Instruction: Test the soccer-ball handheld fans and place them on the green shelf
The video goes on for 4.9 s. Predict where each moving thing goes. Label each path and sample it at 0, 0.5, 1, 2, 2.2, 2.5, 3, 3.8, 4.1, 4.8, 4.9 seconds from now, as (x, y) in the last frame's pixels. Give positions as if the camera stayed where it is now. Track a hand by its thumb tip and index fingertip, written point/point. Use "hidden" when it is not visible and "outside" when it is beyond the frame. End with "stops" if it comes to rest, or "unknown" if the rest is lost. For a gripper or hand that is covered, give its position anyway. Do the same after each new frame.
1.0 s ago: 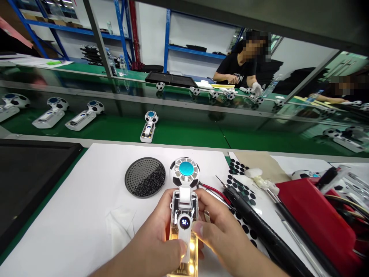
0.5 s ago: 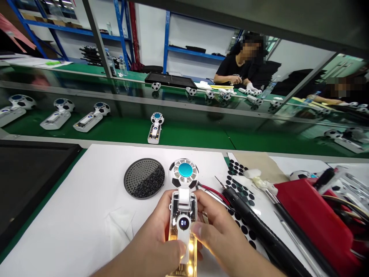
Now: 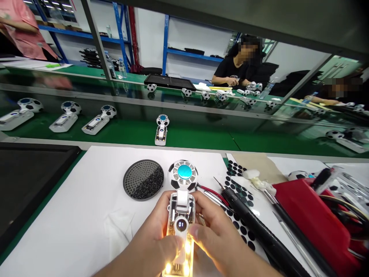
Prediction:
soccer-ball handheld fan: (182, 218) (181, 218) (180, 218) (180, 213) (181, 212) (181, 214) (181, 214) (181, 214) (182, 214) (181, 206) (178, 203)
left hand: (191, 235)/(190, 200) (188, 236)/(186, 194) (181, 233)/(183, 194) (183, 221)/(186, 196) (187, 234)/(187, 196) (191, 237)/(190, 200) (193, 236)/(191, 200) (189, 244)/(190, 200) (190, 254)/(193, 199) (190, 246)/(191, 194) (189, 240)/(185, 185)
right hand: (183, 221)/(183, 215) (185, 222)/(183, 217) (185, 223)/(183, 218) (186, 217)/(181, 210) (187, 217)/(180, 204) (186, 217)/(180, 208) (187, 218)/(180, 208) (187, 219)/(180, 209) (188, 219)/(181, 207) (185, 223)/(180, 199) (181, 238)/(175, 197)

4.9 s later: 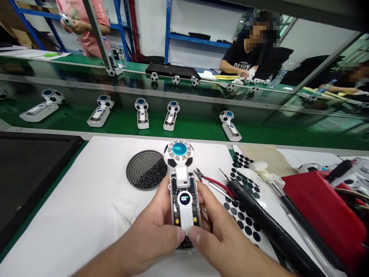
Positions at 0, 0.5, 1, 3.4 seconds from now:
left hand: (196, 231)/(191, 175) (201, 237)/(193, 180) (200, 229)/(194, 202) unknown
right hand: (186, 228)/(180, 187) (190, 238)/(180, 188) (196, 215)/(182, 186) (200, 181)/(194, 188)

